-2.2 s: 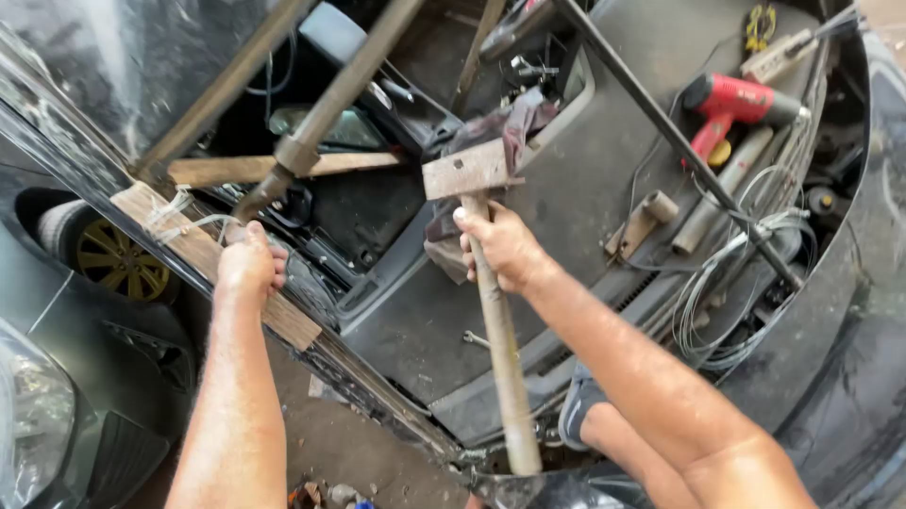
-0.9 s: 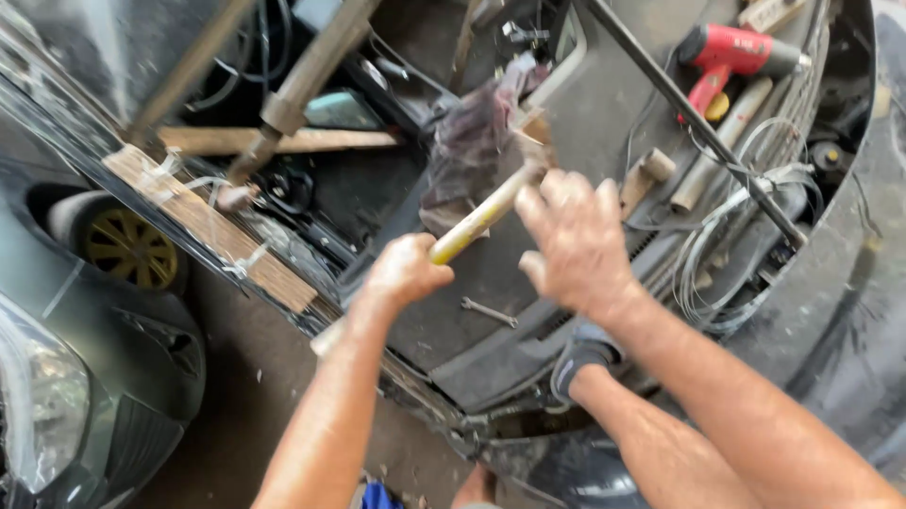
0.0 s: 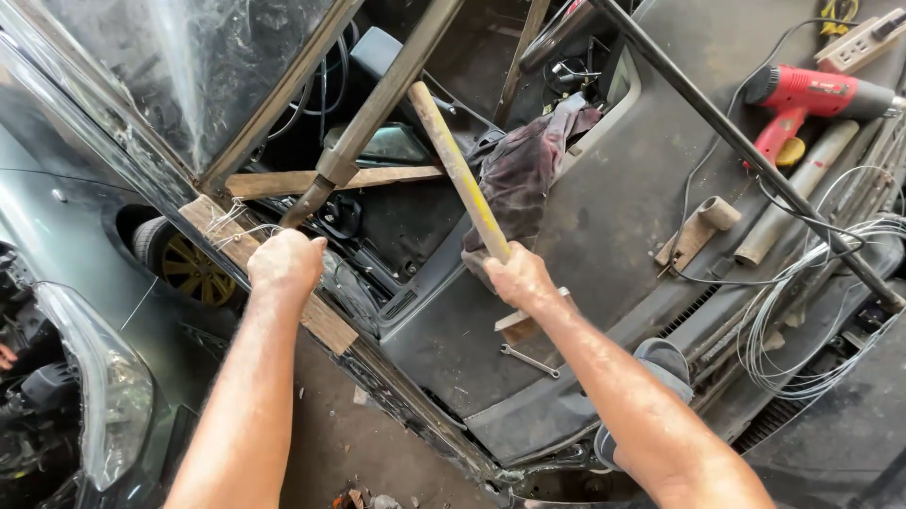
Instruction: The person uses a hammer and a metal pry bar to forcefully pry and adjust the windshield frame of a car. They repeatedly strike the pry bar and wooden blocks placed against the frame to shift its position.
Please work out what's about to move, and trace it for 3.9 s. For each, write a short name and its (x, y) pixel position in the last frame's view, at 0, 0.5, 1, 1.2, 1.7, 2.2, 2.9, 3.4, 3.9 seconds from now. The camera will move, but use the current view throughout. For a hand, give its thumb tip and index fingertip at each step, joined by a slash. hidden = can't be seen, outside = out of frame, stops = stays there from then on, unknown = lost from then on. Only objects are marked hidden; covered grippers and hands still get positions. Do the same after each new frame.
hammer-like tool with long yellow-streaked handle and flat metal head: (478, 209) (441, 176) (426, 158) (429, 156) (435, 162) (429, 160) (433, 194) (567, 260) (581, 270)
large steel turnbuckle: (392, 85) (392, 85) (411, 98) (413, 98) (412, 100) (412, 104) (401, 96) stops
left hand: (325, 240)/(298, 255) (319, 250)/(299, 263) (315, 253)/(295, 270) (316, 254)/(302, 270) (314, 254)/(305, 274) (313, 252)/(304, 264) (312, 249)/(300, 261) (302, 249)/(296, 262) (295, 253)/(285, 270)
right hand: (489, 260)/(502, 254) (457, 222)/(475, 218) (425, 216)/(446, 212) (421, 210)/(444, 210) (432, 205)/(455, 209) (425, 208)/(445, 208) (431, 248)/(444, 253) (598, 291)/(613, 287) (506, 195)/(520, 179)

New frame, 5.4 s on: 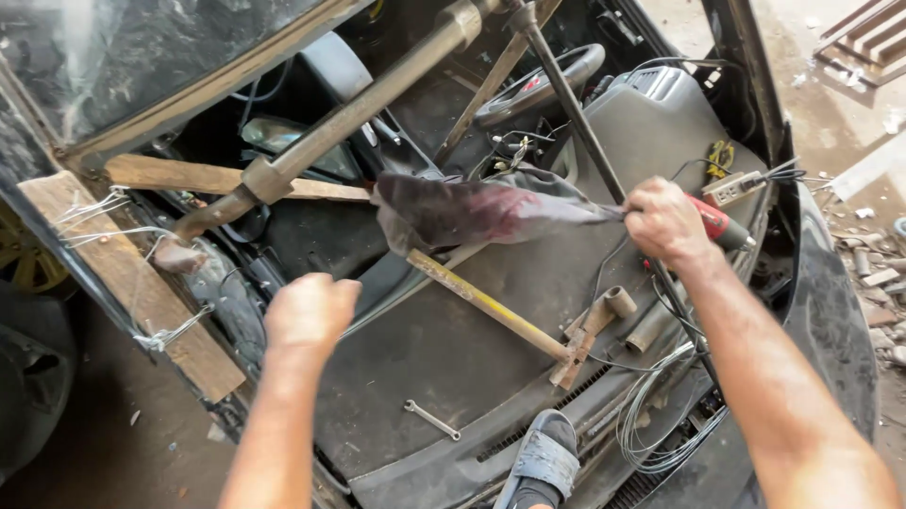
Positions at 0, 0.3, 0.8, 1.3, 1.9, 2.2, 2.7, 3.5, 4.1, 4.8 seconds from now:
hammer-like tool with long yellow-streaked handle and flat metal head: (498, 311) (498, 311) (498, 311) (498, 311) (633, 423) (705, 472) (645, 388) (480, 379) (473, 427) (485, 417)
gray cloth with red stains: (474, 212) (545, 231) (547, 220) (522, 249) (521, 275) (522, 280) (533, 280) (520, 275) stops
notched metal bracket with pipe stub: (600, 315) (600, 315) (600, 315) (600, 315) (600, 315) (600, 315) (600, 315) (648, 325) (635, 330) (571, 329)
left hand: (350, 280)/(332, 295) (520, 269)/(518, 207) (480, 205)/(485, 205) (487, 251)/(495, 249) (556, 318)/(546, 299) (555, 354)/(552, 317) (600, 368)/(576, 318) (528, 346)/(519, 361) (510, 382)/(504, 397) (519, 392)/(507, 400)
right hand: (633, 222)/(631, 219) (655, 288)/(646, 281) (647, 264)/(639, 257) (583, 295)/(608, 266) (671, 432)/(661, 426) (752, 490)/(740, 484) (688, 449)/(667, 426) (663, 333)/(669, 333) (662, 315)/(664, 298) (598, 332)/(601, 309)

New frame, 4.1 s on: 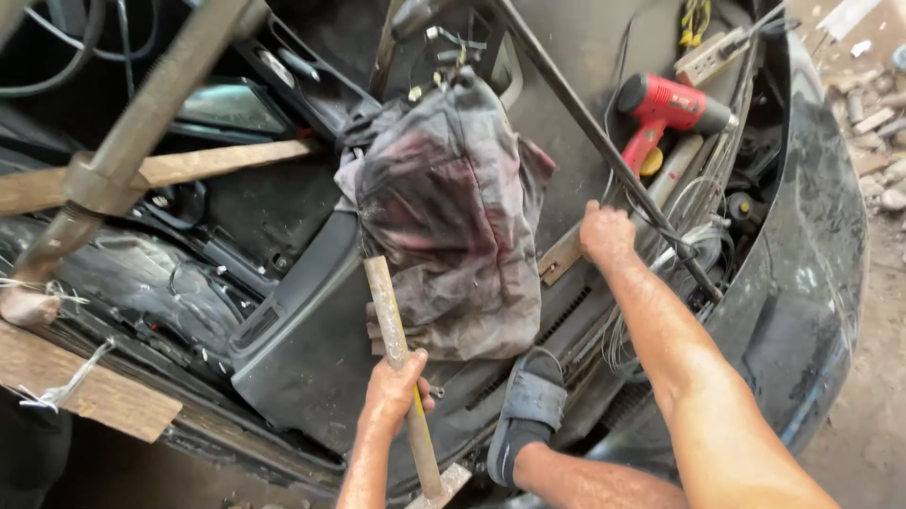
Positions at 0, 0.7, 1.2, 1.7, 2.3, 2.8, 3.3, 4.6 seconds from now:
hammer-like tool with long yellow-streaked handle and flat metal head: (406, 385) (408, 387) (367, 359) (310, 306) outside outside outside outside
notched metal bracket with pipe stub: (568, 252) (492, 270) (444, 303) stops
large steel turnbuckle: (177, 78) (177, 78) (177, 78) (177, 78) (177, 78) (177, 78) (177, 78) (161, 59)
left hand: (420, 349)/(420, 362) (422, 366)/(416, 372) (321, 339)/(352, 339) (104, 321)/(229, 298) (1, 317)/outside (6, 327)/outside (15, 321)/(0, 302) outside
right hand: (593, 233)/(595, 213) (517, 272)/(522, 242) (448, 473)/(425, 383) outside outside unknown

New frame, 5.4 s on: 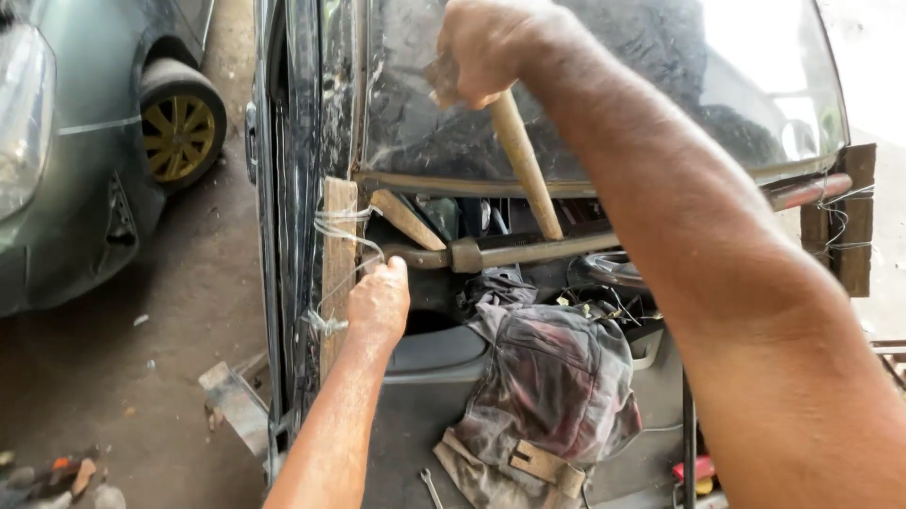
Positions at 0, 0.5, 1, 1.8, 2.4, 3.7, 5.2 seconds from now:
hammer-like tool with long yellow-streaked handle and flat metal head: (517, 148) (550, 147) (582, 146) (638, 258) (646, 294) (598, 354) (567, 337)
left hand: (391, 282)/(391, 275) (394, 282)/(390, 272) (396, 286)/(385, 272) (393, 286)/(382, 269) (400, 281)/(390, 264) stops

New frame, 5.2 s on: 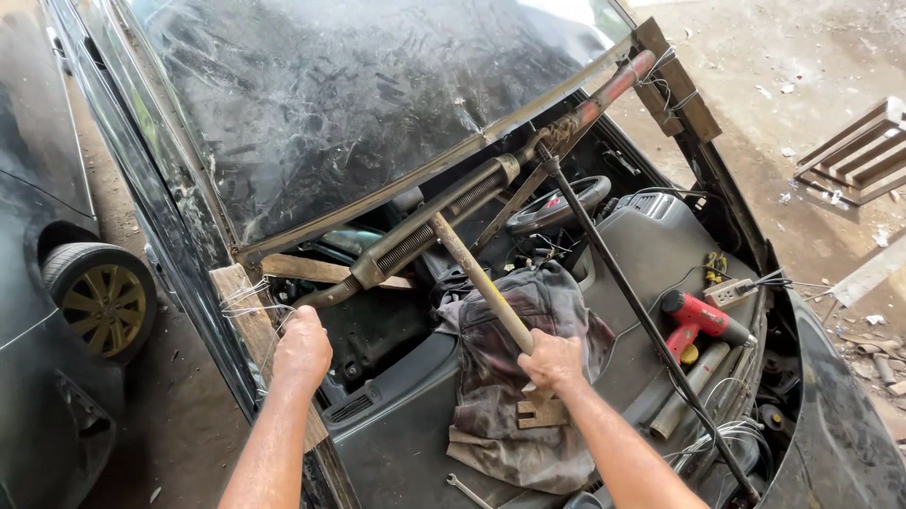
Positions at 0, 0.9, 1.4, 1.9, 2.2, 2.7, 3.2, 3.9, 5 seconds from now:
hammer-like tool with long yellow-streaked handle and flat metal head: (488, 293) (483, 288) (479, 286) (476, 287) (471, 285) (467, 283) (463, 278) (471, 284) (444, 267)
large steel turnbuckle: (436, 221) (436, 213) (434, 212) (435, 211) (435, 213) (428, 209) (431, 207) (430, 199) (430, 198)
left hand: (324, 328)/(305, 322) (317, 323)/(304, 316) (311, 329)/(305, 321) (313, 324)/(299, 316) (315, 327)/(302, 315) (307, 329)/(294, 314) (311, 325)/(298, 314) (302, 315)/(292, 301) (311, 316)/(298, 306)
right hand: (524, 356)/(535, 347) (517, 345)/(522, 342) (507, 340)/(515, 335) (493, 335)/(508, 330) (489, 333)/(504, 331) (484, 332)/(499, 328) (479, 327)/(494, 325) (485, 340)/(501, 329) (434, 306)/(442, 310)

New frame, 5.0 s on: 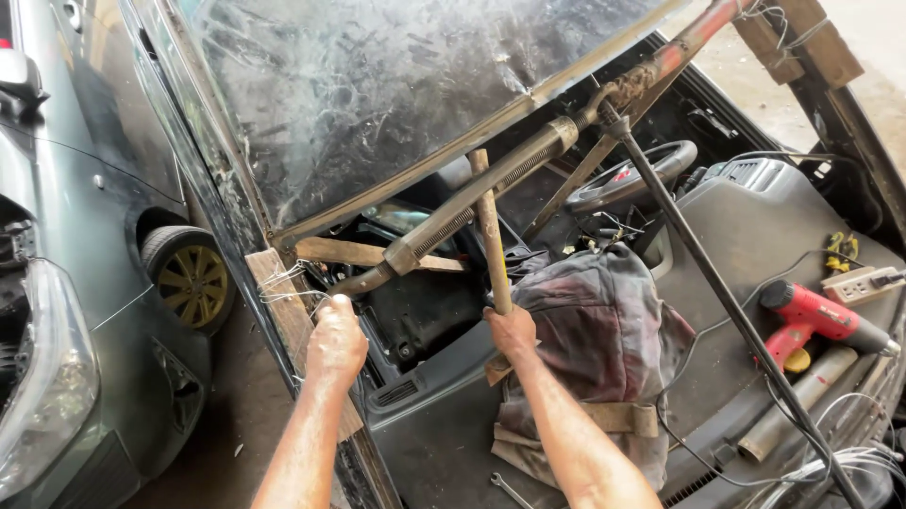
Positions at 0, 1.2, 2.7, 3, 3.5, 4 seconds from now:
hammer-like tool with long yellow-streaked handle and flat metal head: (497, 266) (486, 256) (482, 248) (493, 229) (486, 229) (471, 233)
large steel turnbuckle: (481, 192) (477, 191) (475, 190) (496, 171) (487, 174) (471, 180)
left hand: (353, 319)/(342, 308) (336, 322)/(327, 307) (331, 325)/(322, 316) (350, 313)/(327, 298) (352, 318)/(331, 298) (331, 311)/(320, 304)
right hand: (485, 309)/(495, 312) (471, 308)/(483, 312) (465, 303)/(475, 306) (470, 295)/(476, 303) (463, 298)/(470, 300) (459, 298)/(471, 302)

